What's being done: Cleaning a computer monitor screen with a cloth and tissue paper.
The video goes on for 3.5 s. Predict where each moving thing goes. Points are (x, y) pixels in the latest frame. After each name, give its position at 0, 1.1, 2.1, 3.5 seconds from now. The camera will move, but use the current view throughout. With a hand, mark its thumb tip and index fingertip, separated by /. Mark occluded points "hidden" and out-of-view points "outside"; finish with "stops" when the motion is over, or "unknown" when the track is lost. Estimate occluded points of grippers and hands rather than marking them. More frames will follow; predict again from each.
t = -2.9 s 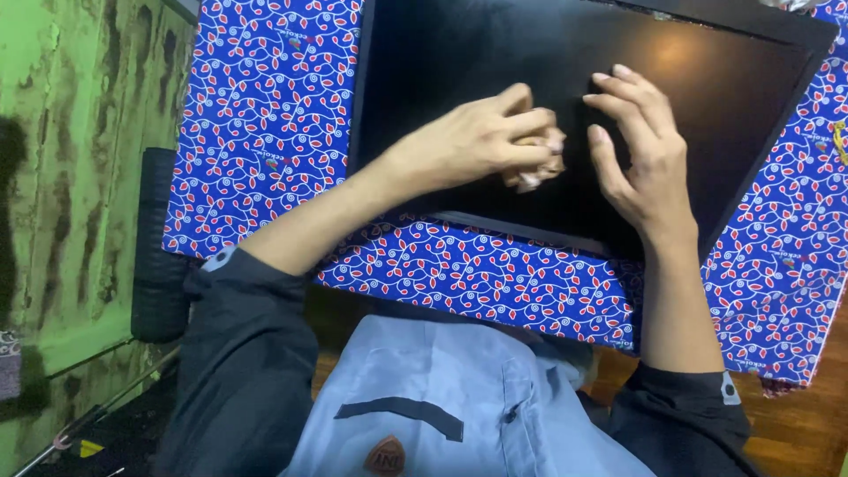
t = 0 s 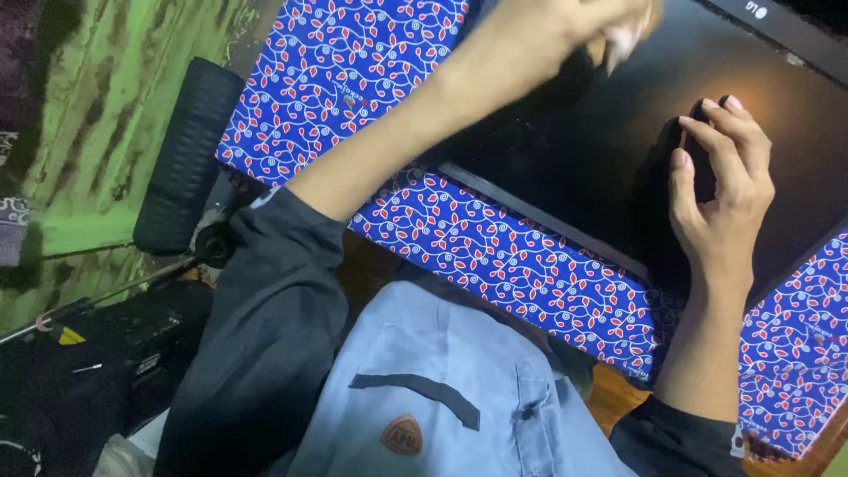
brown cloth: (623, 33) (463, 166) hidden (532, 144)
left hand: (611, 34)/(625, 28) (451, 173)/(472, 164) unknown

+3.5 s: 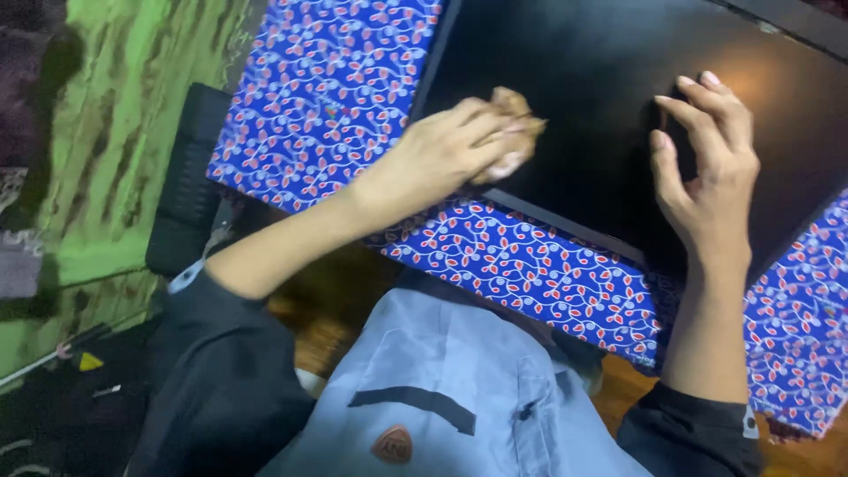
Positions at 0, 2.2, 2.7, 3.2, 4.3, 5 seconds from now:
brown cloth: (511, 133) outside (415, 10) (440, 13) (454, 7) (429, 13)
white tissue paper: hidden hidden (482, 125) (514, 142) (429, 129) (442, 120)
left hand: (480, 158)/(514, 128) outside outside outside outside outside

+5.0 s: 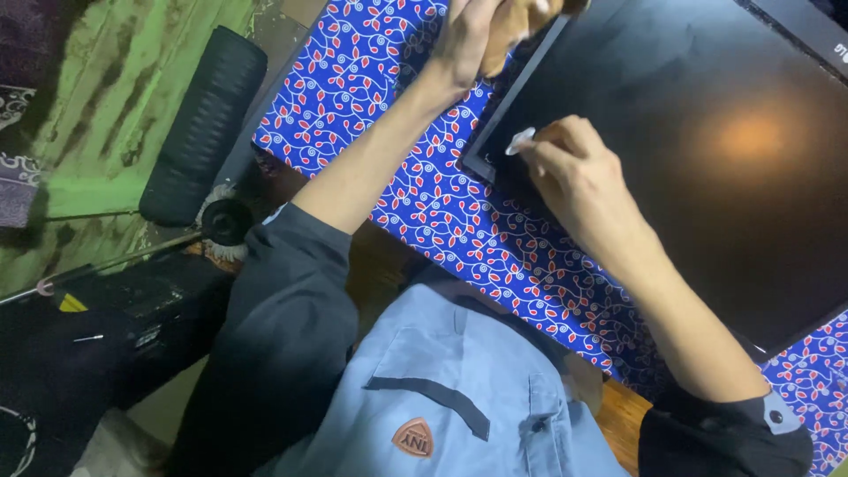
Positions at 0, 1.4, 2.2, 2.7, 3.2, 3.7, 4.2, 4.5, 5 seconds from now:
brown cloth: (519, 29) (567, 34) (566, 35) (547, 42) (549, 38) (562, 38) (561, 36) (563, 38) (556, 33)
white tissue paper: (522, 140) (506, 158) (488, 166) (639, 199) (582, 193) (486, 165) (491, 175) (502, 184) (478, 176)
left hand: outside/(526, 8) (548, 4)/(569, 5) (546, 7)/(565, 19) (535, 13)/(558, 31) (539, 20)/(550, 21) (543, 8)/(560, 24) (542, 1)/(562, 12) (545, 3)/(561, 11) (536, 6)/(554, 1)
right hand: (526, 165)/(520, 147) (516, 171)/(502, 137) (515, 176)/(487, 159) (645, 182)/(630, 168) (596, 184)/(588, 156) (493, 158)/(488, 142) (511, 180)/(482, 150) (515, 176)/(503, 159) (485, 170)/(483, 148)

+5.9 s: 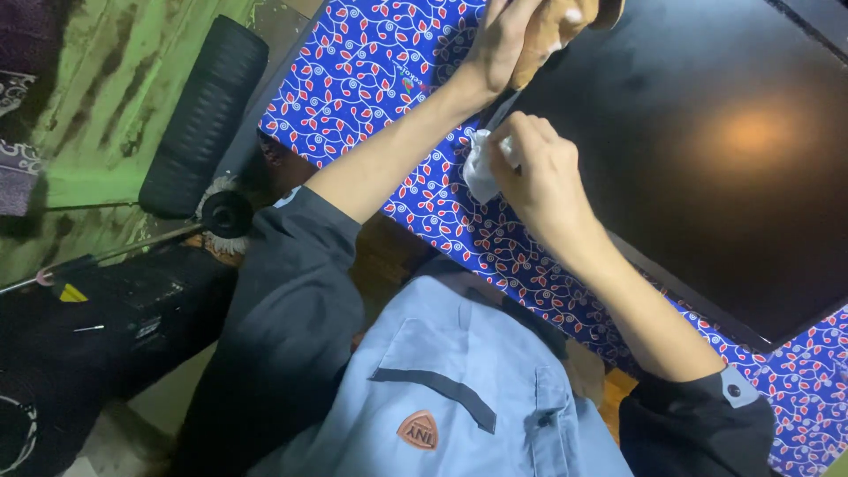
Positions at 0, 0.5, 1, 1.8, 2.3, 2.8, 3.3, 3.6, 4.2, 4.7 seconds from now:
brown cloth: (559, 29) (561, 31) (535, 32) (500, 9) (770, 93) outside outside outside outside (707, 98)
white tissue paper: (484, 166) (507, 158) (614, 201) (836, 169) outside stops
left hand: outside/(560, 13) outside/(561, 14) (539, 6)/(547, 13) outside (707, 104)/(716, 69) outside outside outside outside outside
right hand: (492, 149)/(497, 142) (517, 148)/(523, 131) (615, 208)/(617, 169) unknown

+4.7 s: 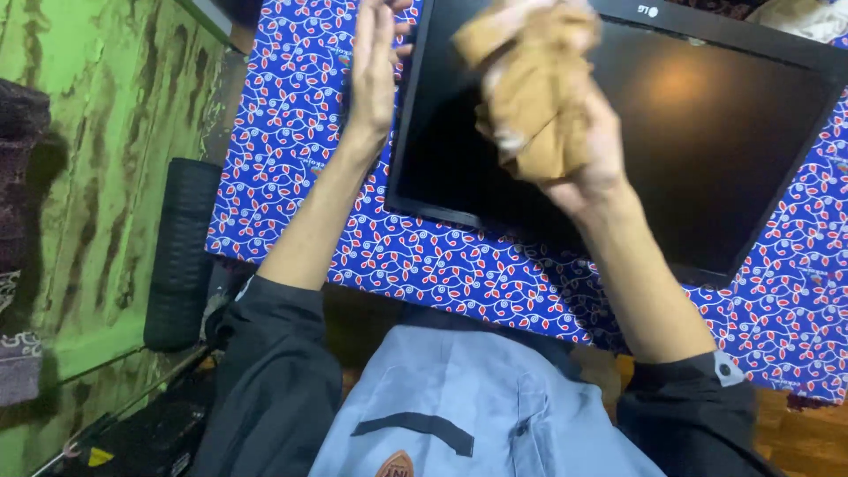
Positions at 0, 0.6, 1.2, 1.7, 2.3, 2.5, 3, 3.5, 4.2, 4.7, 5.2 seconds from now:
brown cloth: (533, 90) (847, 77) (782, 90) (802, 117) (748, 74) (749, 82) (711, 62) (655, 45) (677, 80) outside (830, 90)
left hand: (383, 13)/outside (397, 40)/(399, 20) (513, 39)/(524, 4) (765, 170)/(779, 73) (700, 70)/(732, 14) (728, 107)/(758, 21) (639, 73)/(705, 9) (624, 92)/(626, 51) (694, 105)/(697, 54) (549, 11)/(532, 21) outside
right hand: (558, 70)/(524, 48) (813, 124)/(846, 98) (772, 136)/(826, 89) (805, 111)/(820, 75) (758, 106)/(790, 30) (747, 116)/(791, 51) (713, 88)/(760, 24) (671, 66)/(680, 29) (729, 42)/(710, 55) outside (813, 124)/(844, 104)

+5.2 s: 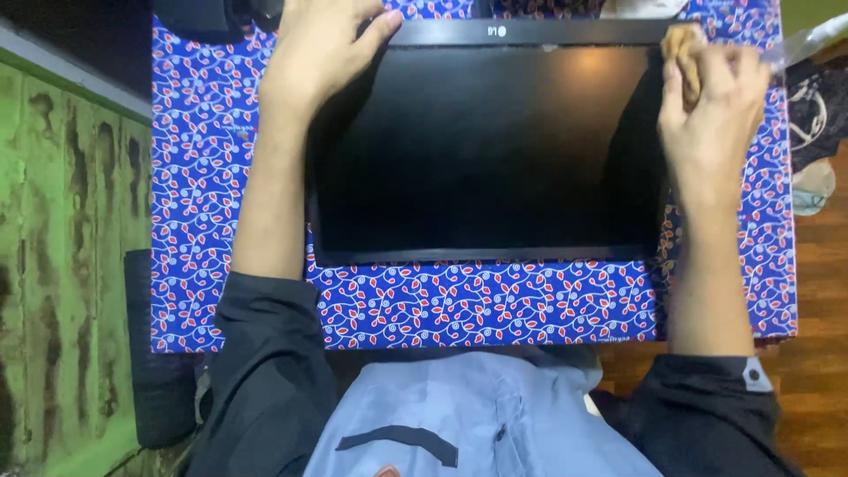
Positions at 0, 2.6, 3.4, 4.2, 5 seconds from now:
brown cloth: (684, 56) (565, 60) (371, 149) (556, 66) (586, 166)
right hand: (680, 87)/(698, 65) (564, 105)/(549, 65) (383, 152)/(364, 128) (560, 110)/(541, 62) (578, 187)/(587, 154)

